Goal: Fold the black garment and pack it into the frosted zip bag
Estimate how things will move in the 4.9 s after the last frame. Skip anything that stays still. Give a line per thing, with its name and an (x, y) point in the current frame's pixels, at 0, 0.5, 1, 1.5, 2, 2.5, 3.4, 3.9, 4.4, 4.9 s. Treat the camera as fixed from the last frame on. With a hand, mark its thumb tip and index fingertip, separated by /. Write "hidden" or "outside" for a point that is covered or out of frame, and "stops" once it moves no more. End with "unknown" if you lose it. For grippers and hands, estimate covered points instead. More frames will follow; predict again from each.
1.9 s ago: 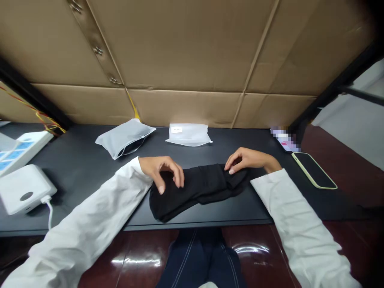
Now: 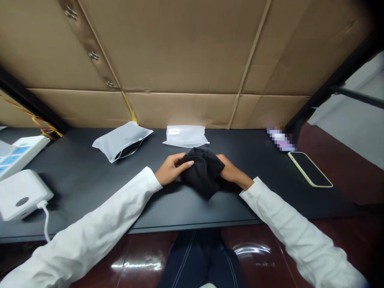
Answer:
black garment: (203, 170) (208, 181) (190, 173) (188, 172) (189, 162) (190, 154) hidden hidden hidden hidden
frosted zip bag with white label: (186, 136) (186, 137) (202, 145) (197, 144) (197, 142) (189, 144) (184, 143) (187, 144) (185, 142) (189, 141)
left hand: (194, 164)/(192, 166) (187, 151)/(182, 146) (186, 156)/(185, 158) (187, 158)/(192, 144) (188, 159)/(205, 150) (185, 153)/(184, 153) (189, 160)/(191, 160) (181, 156)/(186, 158) (195, 158)/(196, 159) (190, 153)/(189, 155)
right hand: (205, 163)/(203, 169) (208, 177)/(206, 168) (200, 177)/(192, 173) (196, 166)/(183, 161) (199, 153)/(197, 151) (195, 153)/(196, 141) (199, 161)/(195, 163) (195, 161)/(194, 164) (197, 157)/(194, 159) (199, 152)/(199, 153)

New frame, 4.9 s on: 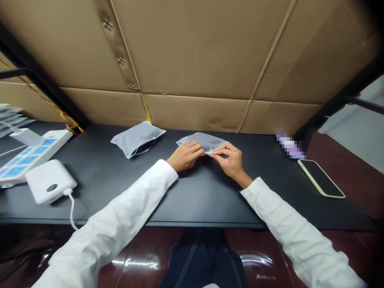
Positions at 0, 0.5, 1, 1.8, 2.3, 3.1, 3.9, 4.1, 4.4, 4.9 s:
frosted zip bag with white label: (202, 142) (208, 145) (200, 146) (205, 149) (208, 147) (204, 138) stops
left hand: (201, 154)/(200, 156) (199, 155)/(195, 155) (203, 158)/(203, 157) (205, 163)/(206, 162) (196, 154)/(195, 156) (184, 150)/(180, 140) stops
right hand: (211, 153)/(211, 154) (216, 158)/(218, 156) (210, 157)/(205, 156) (212, 159)/(212, 166) (217, 155)/(221, 161) (234, 146)/(234, 138) stops

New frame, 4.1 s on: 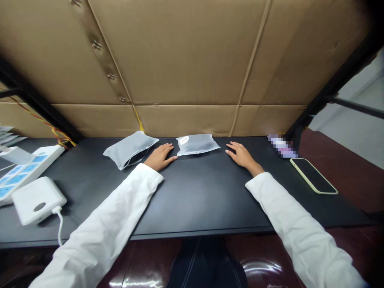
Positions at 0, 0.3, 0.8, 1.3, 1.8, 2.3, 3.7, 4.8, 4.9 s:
frosted zip bag with white label: (197, 144) (197, 144) (197, 144) (197, 144) (197, 144) (197, 144) (204, 149) (201, 149) (200, 150)
left hand: (177, 157)/(175, 148) (177, 157)/(174, 148) (177, 157)/(175, 148) (177, 157)/(174, 148) (177, 157)/(175, 148) (179, 156)/(180, 154) (192, 168)/(196, 172) (188, 162)/(188, 160) (190, 164)/(189, 161)

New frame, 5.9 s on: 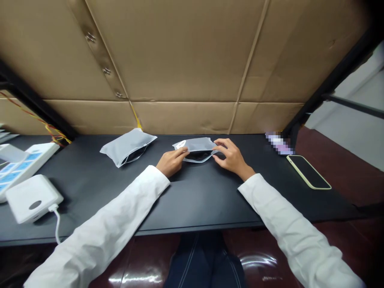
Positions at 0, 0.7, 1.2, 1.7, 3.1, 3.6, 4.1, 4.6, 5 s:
black garment: (198, 155) (203, 160) (212, 156) hidden (195, 166) (195, 165) (196, 190) (201, 199) (199, 184)
left hand: (181, 156)/(190, 154) (196, 166)/(202, 154) (187, 161)/(195, 149) (182, 152)/(185, 151) (167, 177)/(170, 172) (164, 171)/(171, 167) (173, 159)/(170, 158) (160, 214)/(172, 214) (185, 183)/(185, 181)
right hand: (216, 155)/(212, 151) (205, 161)/(203, 157) (229, 145)/(228, 150) unknown

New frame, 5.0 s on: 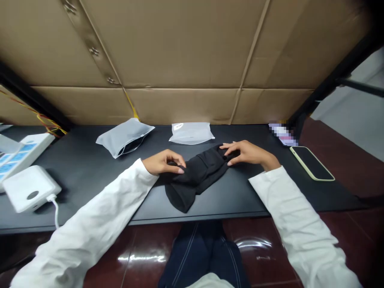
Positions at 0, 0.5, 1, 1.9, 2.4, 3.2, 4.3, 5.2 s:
black garment: (198, 175) (200, 181) (198, 186) (205, 194) (202, 181) (210, 184) (204, 174) (200, 162)
frosted zip bag with white label: (192, 133) (192, 133) (192, 133) (192, 133) (192, 133) (192, 133) (192, 133) (220, 143)
left hand: (183, 175)/(183, 173) (182, 179)/(182, 176) (182, 190)/(195, 184) (187, 187)/(207, 181) (190, 181)/(201, 168) (198, 191)/(206, 181) (200, 158)/(196, 156) (196, 153)/(202, 149)
right hand: (230, 168)/(224, 160) (233, 166)/(231, 164) (233, 166)/(230, 156) (221, 166)/(212, 168) (218, 158)/(206, 149) (216, 159)/(211, 162) (206, 176)/(204, 153) (207, 169)/(199, 164)

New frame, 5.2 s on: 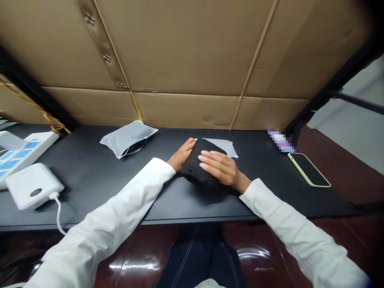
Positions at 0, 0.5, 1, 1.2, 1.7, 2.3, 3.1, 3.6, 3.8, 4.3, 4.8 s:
frosted zip bag with white label: (222, 146) (208, 142) (205, 142) (202, 141) (199, 142) (197, 140) (202, 134) stops
left hand: (199, 156)/(204, 152) (200, 157)/(208, 145) (203, 158)/(217, 149) (196, 150)/(202, 147) (188, 148)/(191, 149) (204, 156)/(205, 156) (183, 143)/(180, 139) (181, 144)/(179, 137) (181, 144)/(179, 137) (181, 144)/(179, 138) (180, 143)/(180, 133)
right hand: (209, 171)/(202, 167) (207, 167)/(198, 159) unknown

